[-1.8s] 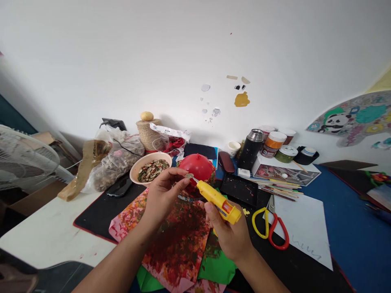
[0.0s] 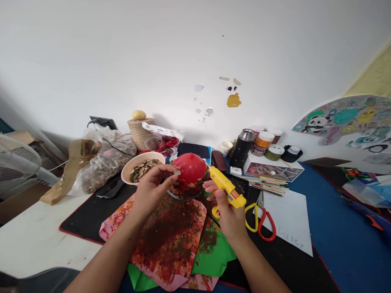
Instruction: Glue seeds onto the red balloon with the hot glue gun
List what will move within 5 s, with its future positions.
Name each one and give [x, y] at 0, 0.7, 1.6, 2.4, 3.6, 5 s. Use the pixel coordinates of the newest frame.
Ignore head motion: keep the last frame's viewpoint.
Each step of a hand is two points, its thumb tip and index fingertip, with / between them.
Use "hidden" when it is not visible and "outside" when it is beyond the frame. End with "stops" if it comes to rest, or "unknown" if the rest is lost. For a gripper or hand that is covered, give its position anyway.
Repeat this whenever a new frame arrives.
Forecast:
yellow hot glue gun: [227, 187] [215, 190] [212, 187] [206, 189] [204, 192] [222, 193]
left hand: [179, 175]/[175, 171] [175, 170]/[173, 167] [173, 173]/[172, 170] [181, 176]/[186, 175] [180, 174]/[185, 174] [144, 160]/[137, 164]
right hand: [218, 188]/[207, 191] [205, 193]/[198, 190] [204, 189]/[197, 189] [198, 193]/[192, 192] [194, 196]/[189, 193] [210, 196]/[204, 195]

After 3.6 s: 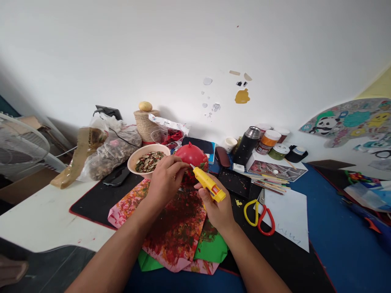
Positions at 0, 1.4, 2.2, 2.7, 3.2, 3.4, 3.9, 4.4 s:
yellow hot glue gun: [209, 185] [227, 187] [227, 186] [227, 186] [222, 189] [220, 190] [214, 194] [216, 193]
left hand: [185, 166]/[190, 167] [152, 151]/[144, 154] [136, 146]/[135, 146] [47, 188]/[68, 186] unknown
right hand: [200, 188]/[194, 185] [216, 189]/[208, 188] [216, 187]/[211, 186] [215, 187]/[209, 188] [211, 191]/[206, 191] [208, 192]/[204, 193] [203, 195]/[200, 197] [205, 194]/[201, 195]

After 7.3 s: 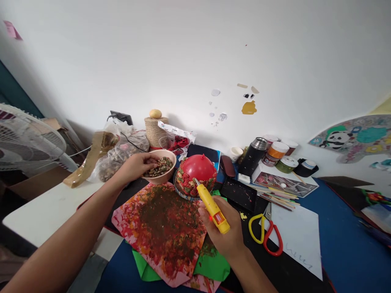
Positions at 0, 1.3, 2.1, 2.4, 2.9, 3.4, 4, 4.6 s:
yellow hot glue gun: [213, 208] [229, 200] [230, 197] [228, 197] [265, 188] [217, 203] [224, 199] [223, 200]
small brown seed: hidden [212, 208] [210, 188] [205, 186] [94, 141] [151, 155] [189, 192] [201, 213]
left hand: [162, 165]/[159, 163] [217, 213]/[211, 210] [211, 189]/[207, 188] [206, 188]/[203, 187] [107, 150]/[100, 149] [154, 158]/[151, 160] [188, 191]/[186, 191] [205, 218]/[199, 217]
right hand: [201, 207]/[200, 211] [215, 198]/[209, 202] [218, 196]/[209, 198] [211, 196]/[208, 201] [245, 180]/[244, 187] [203, 202]/[199, 206] [208, 200]/[201, 202] [209, 201]/[199, 195]

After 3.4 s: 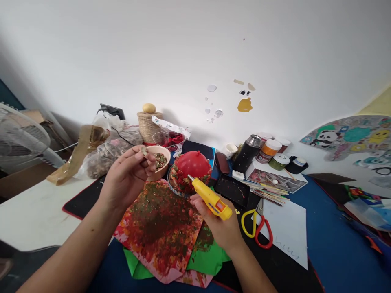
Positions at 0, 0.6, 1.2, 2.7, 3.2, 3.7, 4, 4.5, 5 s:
yellow hot glue gun: [211, 199] [218, 196] [217, 196] [230, 192] [237, 189] [230, 190] [228, 190] [228, 193] [225, 195]
small brown seed: [144, 151] [183, 189] [195, 210] [190, 171] [209, 182] [210, 190] [209, 190] [192, 169] [192, 167]
left hand: [146, 154]/[144, 156] [182, 188]/[180, 188] [199, 215]/[193, 214] [193, 175]/[189, 173] [210, 185]/[207, 186] [214, 192]/[213, 194] [211, 191]/[208, 193] [194, 170]/[191, 168] [195, 171]/[189, 167]
right hand: [197, 199]/[193, 203] [202, 197]/[196, 199] [204, 198]/[194, 192] [217, 190]/[206, 192] [222, 186]/[211, 189] [213, 189]/[207, 192] [212, 189]/[205, 192] [216, 193]/[203, 193] [214, 194]/[201, 200]

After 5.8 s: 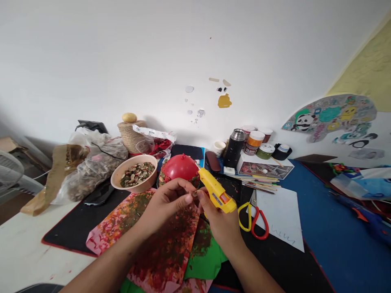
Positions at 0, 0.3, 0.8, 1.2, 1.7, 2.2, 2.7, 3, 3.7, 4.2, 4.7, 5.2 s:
yellow hot glue gun: [217, 191] [212, 194] [221, 190] [226, 188] [226, 189] [239, 182] [211, 196] [208, 199] stops
small brown seed: [194, 194] [192, 194] [186, 182] [189, 193] [197, 203] [189, 192] [172, 171] [178, 176] stops
left hand: [195, 195]/[193, 194] [193, 195]/[190, 196] [186, 185]/[187, 183] [190, 196]/[191, 192] [197, 207]/[199, 203] [185, 196]/[185, 193] [172, 174]/[171, 171] [178, 178]/[176, 175] stops
right hand: [197, 190]/[196, 196] [195, 194]/[195, 197] [206, 190]/[197, 195] [216, 187]/[199, 186] [219, 186]/[199, 185] [234, 179]/[211, 183] [198, 201]/[190, 204] [195, 203]/[187, 208] [192, 204]/[188, 215] [192, 203]/[190, 217] [192, 203]/[192, 218] [193, 201]/[193, 217]

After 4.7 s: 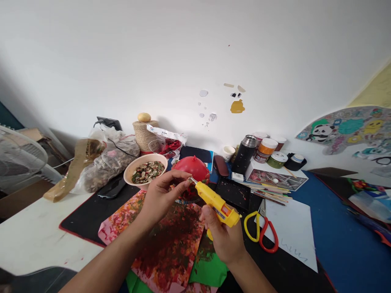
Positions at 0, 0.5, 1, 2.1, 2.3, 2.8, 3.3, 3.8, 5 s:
yellow hot glue gun: [217, 204] [217, 204] [216, 203] [215, 204] [215, 204] [215, 204] [216, 204] [216, 204] [227, 197]
small brown seed: [190, 179] [190, 178] [188, 178] [189, 178] [189, 177] [189, 177] [188, 177] [187, 177] [138, 152]
left hand: [191, 182]/[190, 178] [190, 181]/[189, 177] [189, 181]/[187, 177] [188, 180]/[186, 177] [189, 180]/[185, 177] [189, 180]/[185, 177] [188, 179]/[184, 176] [189, 179]/[186, 176] [136, 154]/[134, 153]
right hand: [203, 206]/[201, 221] [203, 204]/[201, 220] [203, 204]/[201, 221] [202, 204]/[201, 222] [202, 204]/[200, 222] [201, 204]/[201, 222] [202, 204]/[201, 221] [202, 203]/[203, 220] [214, 196]/[206, 209]

